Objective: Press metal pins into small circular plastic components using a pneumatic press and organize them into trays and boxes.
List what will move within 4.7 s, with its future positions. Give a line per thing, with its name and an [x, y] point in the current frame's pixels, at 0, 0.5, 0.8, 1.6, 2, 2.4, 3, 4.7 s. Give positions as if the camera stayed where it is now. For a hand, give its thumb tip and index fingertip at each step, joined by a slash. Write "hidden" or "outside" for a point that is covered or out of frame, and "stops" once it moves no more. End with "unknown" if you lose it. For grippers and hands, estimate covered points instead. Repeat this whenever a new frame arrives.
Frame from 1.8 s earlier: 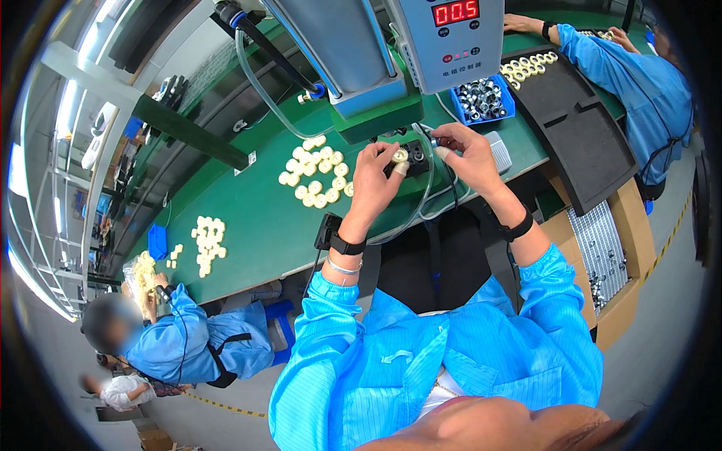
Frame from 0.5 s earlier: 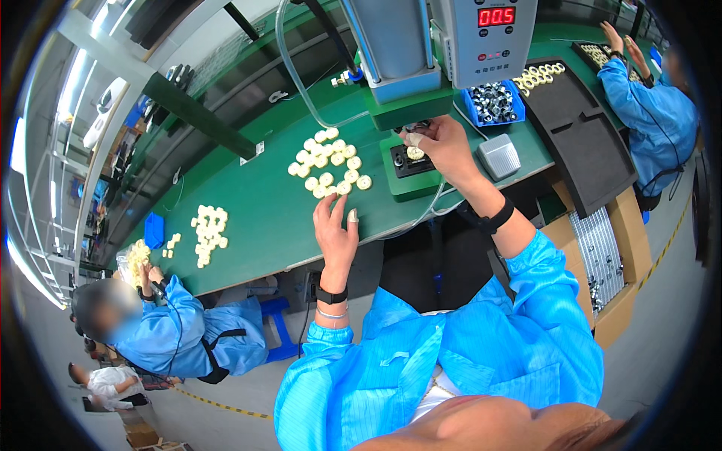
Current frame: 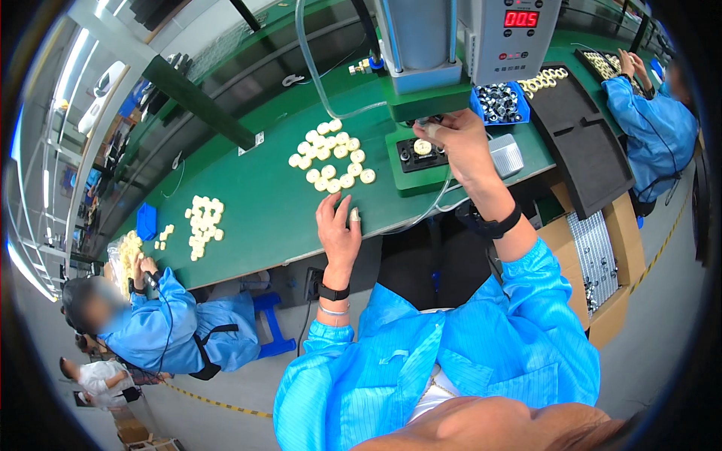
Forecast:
cream plastic disc: [422, 147] [422, 147] [422, 147] [425, 132] [426, 125] [547, 69] [557, 77] hidden
cream plastic disc: [368, 176] [370, 173] [371, 180] [372, 199] [378, 198] [380, 197] [382, 195] [438, 137]
left hand: [353, 212]/[349, 197] [380, 190]/[375, 169] [368, 202]/[368, 187] [370, 206]/[366, 188] [372, 207]/[369, 190] [366, 211]/[363, 192] [361, 217]/[359, 198] [354, 180]/[355, 166]
right hand: [429, 129]/[426, 107] [517, 147]/[511, 123] [503, 169]/[502, 142] [490, 157]/[495, 127] [421, 139]/[425, 115] [539, 72]/[540, 68] [556, 83]/[555, 80] [496, 94]/[493, 85]

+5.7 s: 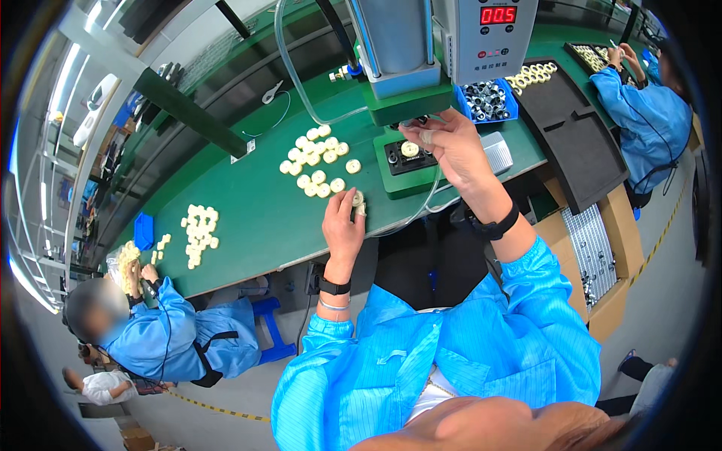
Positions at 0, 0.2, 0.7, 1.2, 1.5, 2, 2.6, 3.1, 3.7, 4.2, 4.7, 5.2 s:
cream plastic disc: [410, 149] [410, 149] [410, 149] [410, 149] [410, 149] [531, 81] [556, 74] hidden hidden hidden hidden hidden
cream plastic disc: [358, 198] [358, 199] [360, 200] [359, 201] [360, 200] [357, 203] [381, 168] [409, 148] stops
small metal sleeve: hidden hidden hidden hidden hidden hidden hidden hidden hidden [489, 92] [424, 127] [403, 124]
left hand: [358, 208]/[355, 190] [360, 209]/[356, 190] [361, 211]/[356, 192] [361, 210]/[355, 192] [359, 210]/[355, 192] [357, 212]/[352, 193] [375, 184]/[369, 163] [400, 162]/[402, 140] [405, 153]/[404, 138] [338, 196]/[333, 176] [353, 176]/[354, 166] [355, 200]/[354, 183]
right hand: [419, 133]/[416, 108] [440, 135]/[437, 103] [477, 166]/[478, 143] [482, 161]/[489, 132] [423, 151]/[424, 116] [517, 92]/[511, 79] [552, 80]/[553, 78] [552, 76]/[548, 60] [486, 108]/[480, 101] [493, 85]/[489, 86] [435, 122]/[426, 121] [425, 121]/[411, 116]

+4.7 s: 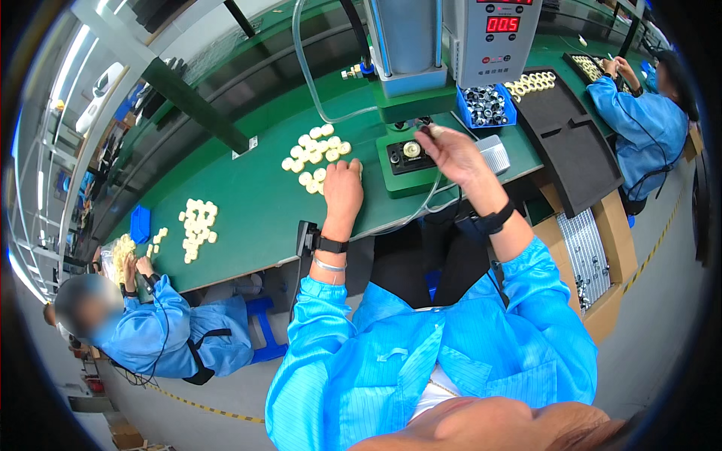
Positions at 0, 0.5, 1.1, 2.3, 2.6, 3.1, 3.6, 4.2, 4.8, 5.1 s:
cream plastic disc: [412, 149] [412, 149] [412, 149] [412, 149] [423, 138] [561, 86] [555, 85] hidden hidden hidden
cream plastic disc: [357, 166] hidden hidden hidden [356, 191] [353, 195] [350, 199] [412, 151] stops
small metal sleeve: [426, 130] [408, 125] hidden hidden hidden hidden hidden hidden hidden hidden
left hand: [354, 175]/[356, 165] [357, 198]/[356, 181] [355, 200]/[351, 183] [357, 202]/[352, 184] [354, 204]/[351, 185] [349, 210]/[346, 191] [345, 215]/[343, 195] [406, 164]/[408, 146] [411, 157]/[411, 145] [411, 160]/[410, 143]
right hand: [437, 125]/[429, 123] [428, 123]/[415, 118] [456, 142]/[450, 128] [420, 144]/[426, 117] [424, 137]/[426, 124] [563, 86]/[560, 81] [558, 90]/[554, 86] [521, 149]/[513, 129] [477, 124]/[474, 118] [483, 118]/[480, 107]

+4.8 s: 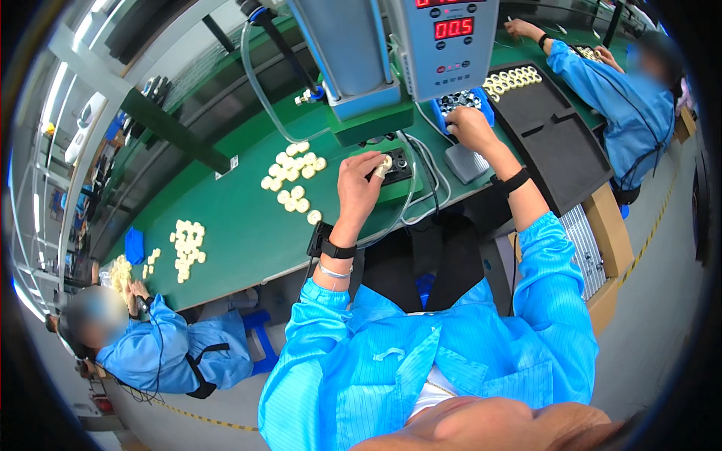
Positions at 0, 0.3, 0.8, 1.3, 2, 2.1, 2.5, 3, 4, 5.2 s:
small metal sleeve: [450, 123] [458, 118] [422, 145] [385, 145] [379, 142] [380, 142] hidden hidden hidden hidden
left hand: [383, 169]/[383, 157] [384, 173]/[381, 155] [322, 226]/[315, 209] [325, 227]/[317, 214] [326, 227]/[318, 214] unknown
right hand: [453, 128]/[450, 122] [458, 121]/[454, 110] [428, 140]/[419, 139] [397, 145]/[387, 142] [392, 140]/[380, 136] [390, 140]/[380, 135] [400, 136]/[383, 136] [427, 152]/[419, 140] [449, 172]/[457, 145] [447, 173]/[452, 145]

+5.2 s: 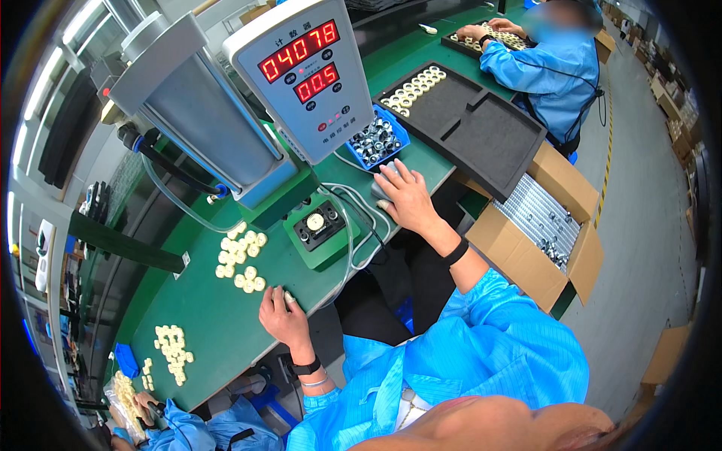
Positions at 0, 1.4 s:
cream plastic disc: [315, 222] [306, 207]
right hand: [384, 203]/[379, 176] [307, 214]/[300, 193]

